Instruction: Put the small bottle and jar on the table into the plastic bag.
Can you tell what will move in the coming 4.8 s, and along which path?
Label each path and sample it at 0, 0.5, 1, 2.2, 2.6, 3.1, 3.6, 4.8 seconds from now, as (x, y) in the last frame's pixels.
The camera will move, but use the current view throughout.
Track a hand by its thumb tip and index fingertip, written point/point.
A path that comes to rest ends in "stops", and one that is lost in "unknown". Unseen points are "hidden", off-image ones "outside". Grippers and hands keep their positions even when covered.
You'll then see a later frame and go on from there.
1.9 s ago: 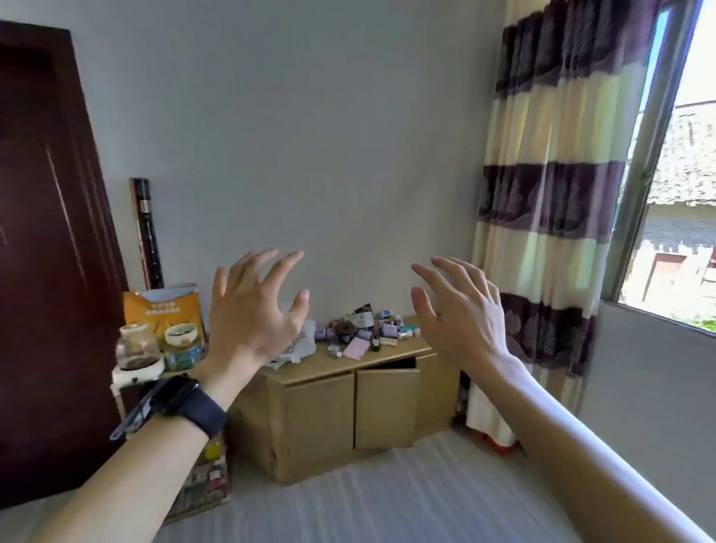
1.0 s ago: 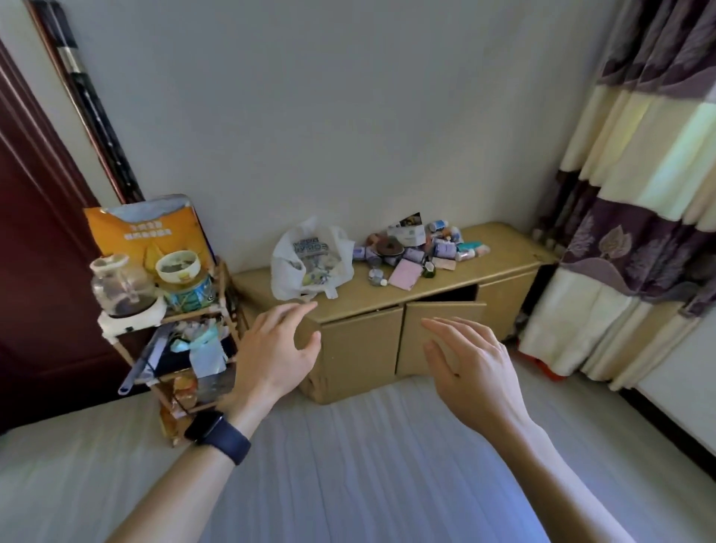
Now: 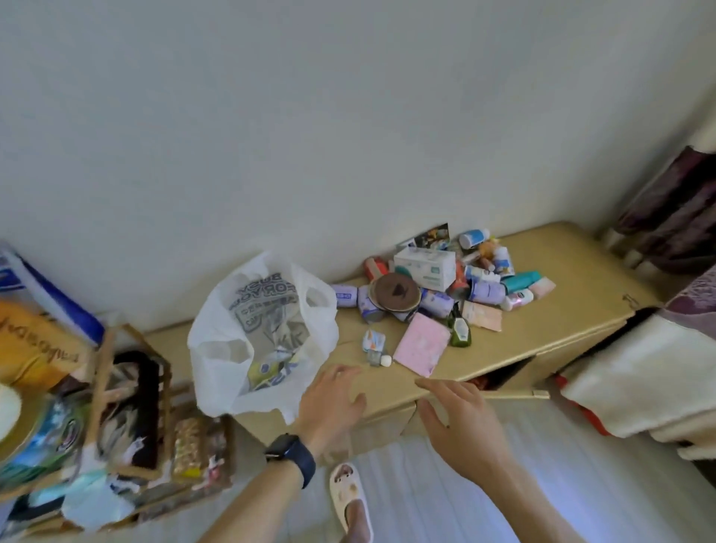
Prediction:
small pale blue container: (374, 341) (374, 341) (373, 338) (255, 326) hidden hidden hidden hidden
small clear bottle with white cap: (379, 359) (379, 359) (376, 361) (281, 323) (270, 329) (253, 334) stops
purple pull-tab can: (343, 296) (343, 296) (343, 296) (343, 296) (343, 296) (343, 296) (342, 288) (316, 265)
purple pull-tab can: (370, 303) (370, 303) (370, 303) (370, 303) (370, 303) (370, 303) (370, 303) (361, 238)
left hand: (364, 393)/(362, 366) (362, 346)/(368, 328) (371, 341)/(366, 332) (251, 325)/(248, 325) (253, 324)/(257, 323) (304, 303)/(306, 292) (361, 290)/(361, 281) (327, 253)/(307, 240)
right hand: (422, 404)/(416, 383) (391, 362)/(392, 349) (378, 363)/(381, 355) (272, 313)/(281, 316) (273, 316)/(273, 312) (342, 295)/(333, 288) (390, 312)/(394, 298) (356, 232)/(366, 225)

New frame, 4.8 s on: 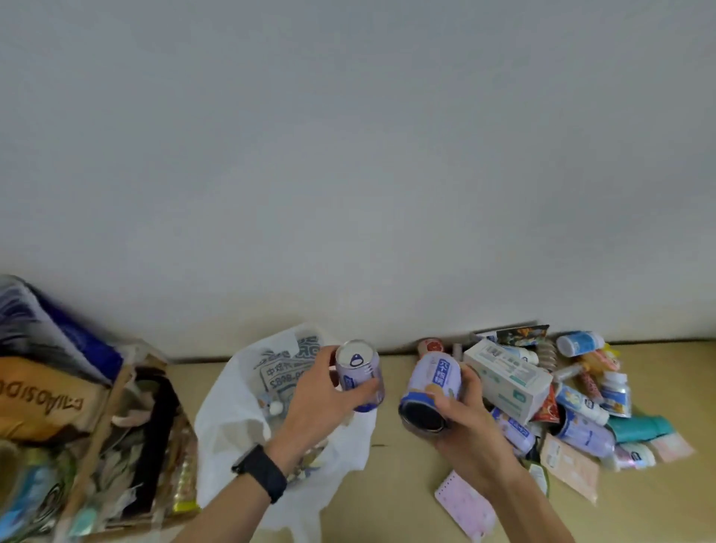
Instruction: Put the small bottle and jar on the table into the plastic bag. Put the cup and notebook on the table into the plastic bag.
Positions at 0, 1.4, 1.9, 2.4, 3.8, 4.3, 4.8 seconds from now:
purple pull-tab can: (360, 375) (288, 418) (281, 423) stops
purple pull-tab can: (431, 392) (324, 399) (318, 408) (324, 405) stops
round brown coasters with cup logo: (454, 405) (454, 405) (454, 405) (454, 405) (372, 399) (279, 412) (289, 372)
pink spiral notebook: (467, 505) (467, 505) (467, 505) (467, 505) (443, 478) (371, 450) (367, 454)
left hand: (377, 383)/(354, 354) (297, 418)/(281, 392) (285, 430)/(274, 398) (349, 425)/(353, 399) (348, 394)/(353, 385) (256, 409)/(259, 412) (266, 383)/(271, 381)
right hand: (427, 406)/(440, 359) (309, 412)/(321, 385) (306, 419)/(309, 392) (403, 460)/(420, 440) (456, 443)/(468, 463) (376, 417)/(377, 429) (372, 420)/(374, 431)

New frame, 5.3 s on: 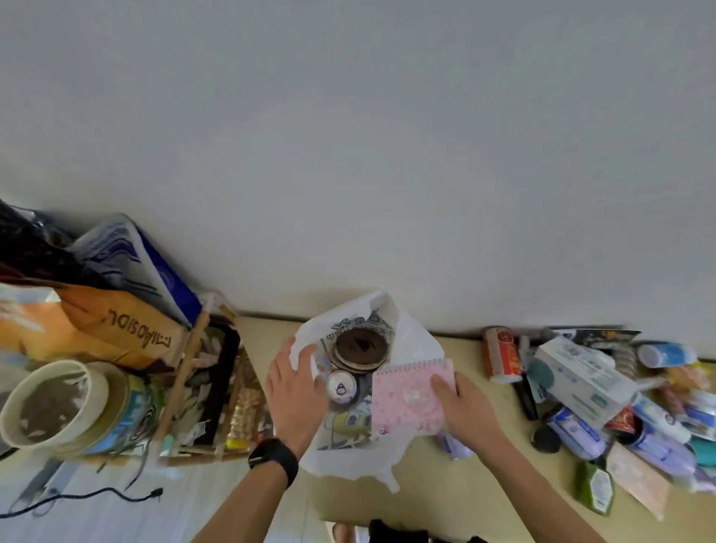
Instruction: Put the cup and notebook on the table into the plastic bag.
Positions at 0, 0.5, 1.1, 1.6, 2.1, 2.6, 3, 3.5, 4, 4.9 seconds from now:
white plastic bag: (364, 390) (352, 377) (351, 382) (354, 375) stops
pink spiral notebook: (413, 397) (354, 364) (315, 374) stops
red can: (501, 355) (501, 355) (501, 355) (501, 355) (501, 355) (500, 352) (495, 372) (357, 380) (323, 339) (322, 334)
purple pull-tab can: (454, 444) (454, 444) (454, 444) (454, 444) (456, 428) (501, 446) (529, 451) (462, 426) (370, 342) (392, 332)
left hand: (320, 385)/(314, 353) (280, 365)/(275, 351) (277, 373)/(279, 352) (399, 387)/(407, 359) (493, 370)/(494, 343) (527, 368)/(486, 342) (507, 366)/(480, 356) (350, 371)/(337, 372) (329, 345)/(312, 329) (298, 346)/(321, 311)
right hand: (435, 376)/(434, 387) (365, 356)/(373, 359) (350, 411)/(354, 389) (450, 424)/(446, 408) (456, 441)/(470, 425) (506, 461)/(518, 442) (528, 460)/(543, 461) (469, 426)/(475, 422) (361, 349)/(377, 321) (403, 354)/(394, 320)

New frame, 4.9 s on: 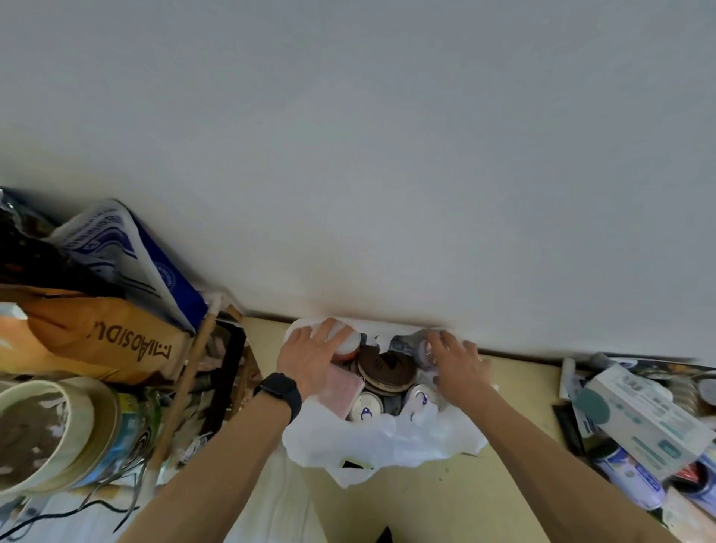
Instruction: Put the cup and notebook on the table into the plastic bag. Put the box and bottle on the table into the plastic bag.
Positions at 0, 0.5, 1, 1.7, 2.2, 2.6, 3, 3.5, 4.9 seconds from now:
small round black jar: (594, 481) (594, 481) (594, 481) (594, 481) (594, 481) (593, 479) (585, 478) (394, 411) (367, 412)
green pump bottle: (651, 539) (651, 539) (651, 539) (651, 539) (651, 539) (650, 528) outside (480, 447) (394, 402)
left hand: (319, 361)/(347, 321) (298, 366)/(311, 351) (336, 443)/(310, 445) (486, 467)/(491, 423) (634, 518)/(602, 462) (609, 497)/(582, 465) (598, 480)/(593, 467) (414, 414)/(401, 401) (300, 349)/(312, 339)
right hand: (440, 377)/(430, 336) (486, 360)/(470, 340) (418, 479)/(445, 472) (537, 512)/(551, 483) outside (639, 531)/(670, 528) outside/(690, 542) (481, 457)/(482, 420) (442, 454)/(465, 464)

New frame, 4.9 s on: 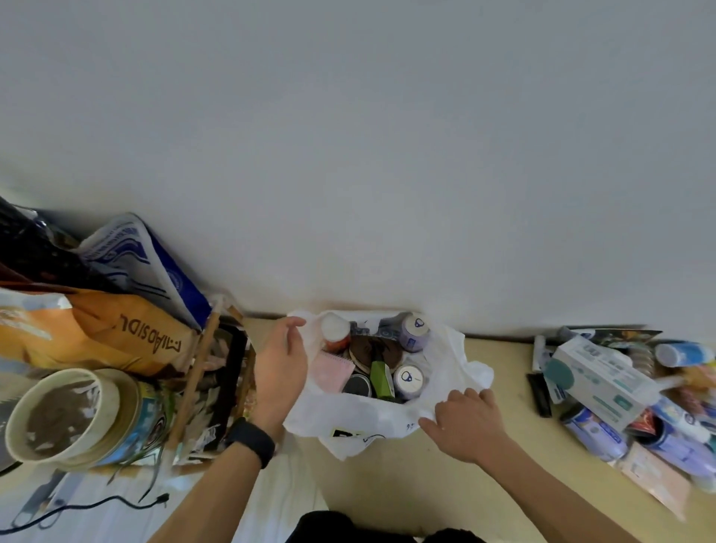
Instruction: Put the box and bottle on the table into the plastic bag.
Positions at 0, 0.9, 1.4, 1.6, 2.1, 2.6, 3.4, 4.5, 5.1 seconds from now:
white plastic bag: (380, 381) (366, 379) (366, 379) (366, 379) (366, 379) (366, 379) (385, 378) (375, 373) (372, 371)
slim black rectangular case: (539, 394) (539, 394) (538, 391) (550, 393) (455, 366) (379, 372) hidden hidden hidden
white and teal box: (601, 382) (601, 382) (597, 374) (610, 388) (566, 379) (427, 359) (348, 371) hidden hidden
left hand: (293, 330)/(304, 321) (559, 397)/(531, 376) (557, 404)/(533, 386) (571, 396)/(545, 376) (466, 370)/(453, 344) (386, 384)/(371, 367) (320, 383)/(304, 374) (360, 405)/(350, 365) (395, 426)/(386, 411)
right hand: (422, 416)/(445, 426) (601, 418)/(632, 398) (606, 396)/(628, 363) (620, 405)/(642, 379) (593, 406)/(575, 391) (437, 361)/(435, 360) (354, 385)/(352, 341) (417, 418)/(409, 407) (474, 428)/(449, 407)

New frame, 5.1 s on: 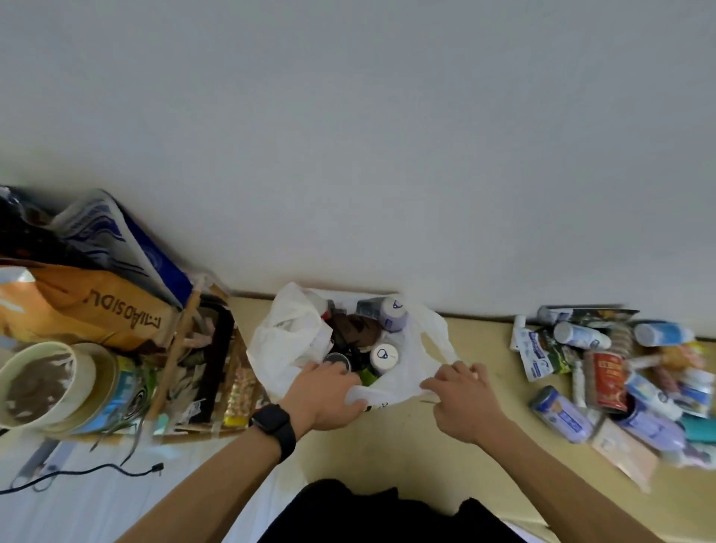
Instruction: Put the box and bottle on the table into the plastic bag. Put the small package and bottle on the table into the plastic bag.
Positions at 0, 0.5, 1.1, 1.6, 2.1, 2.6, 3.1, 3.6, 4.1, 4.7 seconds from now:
white plastic bag: (349, 347) (345, 348) (345, 348) (345, 348) (345, 348) (345, 348) (339, 353) (335, 353) (322, 348) (322, 348)
purple pull-tab can: (562, 414) (562, 414) (570, 422) (541, 434) (430, 323) (366, 312) (369, 305) stops
flat peach packet: (625, 453) (625, 453) (607, 448) (598, 460) (512, 339) (403, 329) (412, 346) (412, 346) hidden hidden
green and white printed pouch: (543, 354) (543, 354) (543, 354) (543, 354) (543, 354) (543, 354) (543, 354) (543, 354) (543, 354) (549, 369)
slim white tube: (578, 385) (578, 385) (578, 385) (578, 385) (578, 385) (578, 385) (578, 385) (578, 385) (578, 385) (568, 364)
left hand: (363, 399)/(357, 385) (504, 381)/(500, 356) (559, 426)/(582, 406) (564, 448)/(535, 420) (449, 318)/(427, 315) (381, 326)/(351, 305) (369, 316)/(359, 295) (398, 316)/(395, 298) (546, 360)/(542, 334) (558, 362)/(524, 333)
right hand: (441, 402)/(420, 382) (559, 427)/(571, 402) (622, 476)/(641, 447) (606, 474)/(624, 481) (517, 344)/(517, 339) (412, 336)/(414, 325) (450, 346)/(447, 319) (456, 336)/(441, 328) (581, 419)/(583, 398) (561, 388)/(578, 357)

